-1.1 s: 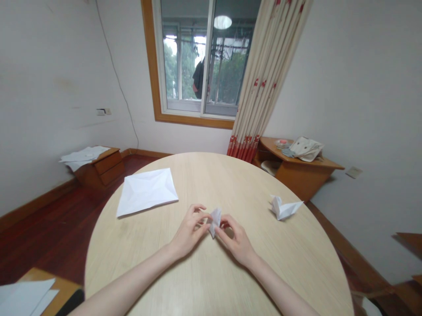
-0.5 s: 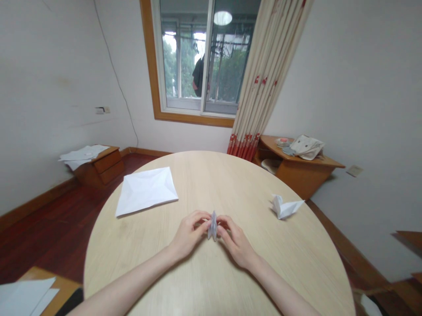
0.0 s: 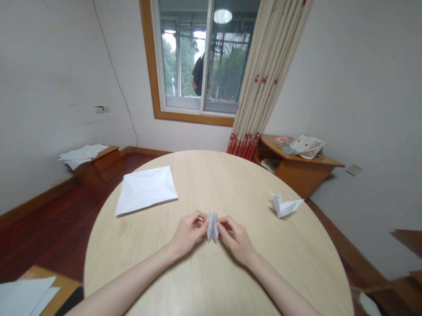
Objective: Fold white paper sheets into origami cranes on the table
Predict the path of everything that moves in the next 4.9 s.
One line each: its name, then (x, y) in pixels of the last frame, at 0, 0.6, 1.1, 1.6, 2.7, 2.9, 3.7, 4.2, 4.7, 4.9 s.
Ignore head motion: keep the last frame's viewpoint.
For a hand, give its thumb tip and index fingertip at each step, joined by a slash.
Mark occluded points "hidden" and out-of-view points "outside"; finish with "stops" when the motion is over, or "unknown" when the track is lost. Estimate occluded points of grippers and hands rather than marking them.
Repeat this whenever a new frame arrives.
white origami crane: (212, 227) (213, 231) (213, 232) (215, 227) (213, 216) stops
left hand: (210, 222)/(209, 226) (202, 229)/(202, 230) (209, 221)/(204, 224) (198, 211)/(199, 218) (190, 208)/(191, 214) (190, 208)/(192, 215) (195, 208)/(195, 203) (210, 226)/(209, 225) (206, 219)/(206, 217) (207, 220)/(206, 216)
right hand: (217, 226)/(215, 229) (220, 230)/(222, 231) (219, 226)/(219, 234) (224, 217)/(226, 223) (233, 210)/(233, 214) (232, 211)/(233, 216) (232, 211)/(232, 214) (232, 213)/(230, 215) (228, 218)/(226, 225) (229, 218)/(224, 227)

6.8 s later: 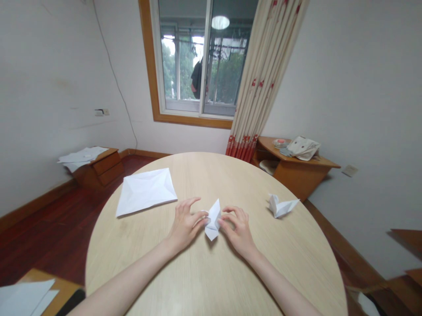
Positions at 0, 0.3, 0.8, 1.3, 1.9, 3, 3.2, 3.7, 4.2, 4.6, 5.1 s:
white origami crane: (213, 222) (212, 224) (212, 225) (218, 228) (266, 222) (279, 216) (280, 215) (282, 213) stops
left hand: (204, 218)/(207, 215) (205, 218)/(207, 219) (207, 220)/(205, 224) (213, 221)/(211, 225) (252, 218)/(254, 216) (268, 219)/(270, 217) (268, 218)/(270, 214) (264, 212)/(267, 211) (238, 191)/(241, 190) (182, 176)/(186, 174) (133, 189)/(129, 183)
right hand: (220, 219)/(220, 222) (220, 220)/(219, 223) (219, 222)/(219, 227) (226, 219)/(225, 225) (280, 224)/(277, 225) (289, 216)/(287, 220) (287, 216)/(286, 219) (290, 214)/(290, 215) (271, 192)/(269, 189) (224, 177)/(221, 174) (181, 189)/(179, 182)

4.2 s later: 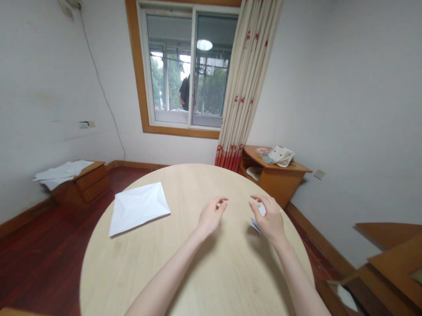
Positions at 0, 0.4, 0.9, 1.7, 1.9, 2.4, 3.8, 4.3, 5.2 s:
creased white paper sheet: (140, 207) (140, 207) (140, 207) (142, 206) (142, 205) (142, 205) (150, 199) (177, 209) (194, 229)
left hand: (225, 202)/(228, 201) (175, 192)/(179, 190) (127, 207)/(122, 200) (125, 215)/(118, 209) (123, 215)/(123, 208) (123, 216)/(123, 209) (128, 208)/(131, 200) (157, 215)/(160, 205) (174, 228)/(178, 224)
right hand: (251, 202)/(250, 199) (212, 191)/(210, 188) (174, 203)/(172, 196) (162, 217)/(162, 203) (161, 217)/(159, 205) (160, 218)/(158, 206) (168, 212)/(168, 201) (198, 219)/(194, 206) (219, 230)/(211, 225)

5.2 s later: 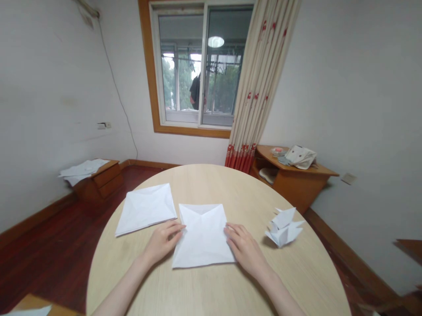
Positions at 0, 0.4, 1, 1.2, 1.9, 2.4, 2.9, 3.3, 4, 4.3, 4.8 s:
creased white paper sheet: (203, 235) (204, 236) (207, 240) (208, 242) (210, 249) (210, 248) (210, 249) (210, 245) (213, 232) (213, 240) (211, 242)
left hand: (181, 233)/(186, 229) (182, 235)/(187, 230) (188, 238)/(194, 237) (190, 243)/(202, 237) (194, 245)/(201, 244) (194, 277)/(201, 248) (185, 290)/(203, 250) (183, 277)/(193, 264) (190, 237)/(192, 244) (189, 231)/(195, 230) (191, 231)/(195, 218)
right hand: (231, 239)/(222, 232) (227, 244)/(218, 233) (224, 248)/(216, 234) (225, 250)/(212, 235) (222, 247)/(214, 241) (227, 268)/(220, 247) (239, 304)/(221, 251) (240, 286)/(228, 263) (238, 241)/(240, 248) (238, 233)/(237, 237) (232, 233)/(227, 225)

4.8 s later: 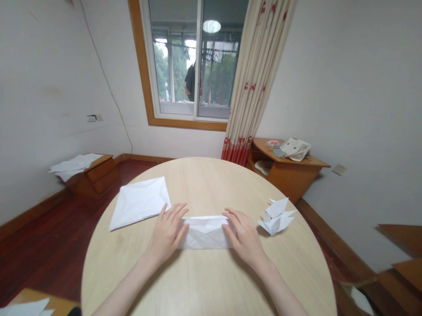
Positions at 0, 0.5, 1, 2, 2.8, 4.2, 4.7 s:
left hand: (186, 223)/(189, 211) (195, 235)/(196, 217) (200, 242)/(199, 223) (200, 243)/(204, 222) (185, 246)/(194, 222) (203, 248)/(199, 215) (203, 248)/(201, 216)
right hand: (226, 224)/(221, 216) (215, 233)/(208, 218) (208, 241)/(206, 223) (207, 242)/(206, 221) (225, 243)/(225, 219) (210, 243)/(216, 214) (211, 242)/(215, 213)

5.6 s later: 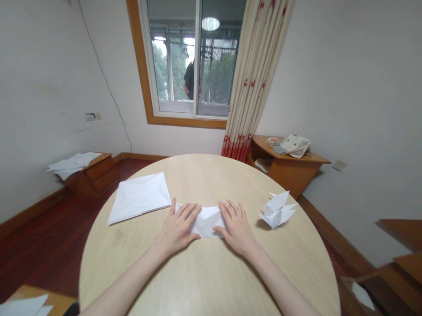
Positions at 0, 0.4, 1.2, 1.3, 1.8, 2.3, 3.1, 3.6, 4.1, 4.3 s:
creased white paper sheet: (208, 222) (212, 225) (210, 233) (210, 233) (210, 246) (209, 245) (204, 235) stops
left hand: (203, 236)/(203, 208) (203, 234)/(204, 209) (200, 238)/(204, 229) (200, 242)/(205, 238) (207, 267)/(207, 250) (204, 249)/(207, 245) (193, 236)/(204, 230) (196, 266)/(202, 229) (190, 282)/(202, 231) (187, 274)/(204, 233)
right hand: (213, 227)/(215, 203) (224, 218)/(217, 208) (232, 215)/(228, 229) (229, 216)/(225, 229) (215, 238)/(207, 230) (214, 236)/(208, 224) (221, 253)/(211, 229) (225, 283)/(212, 232) (224, 286)/(212, 231) (224, 281)/(212, 233)

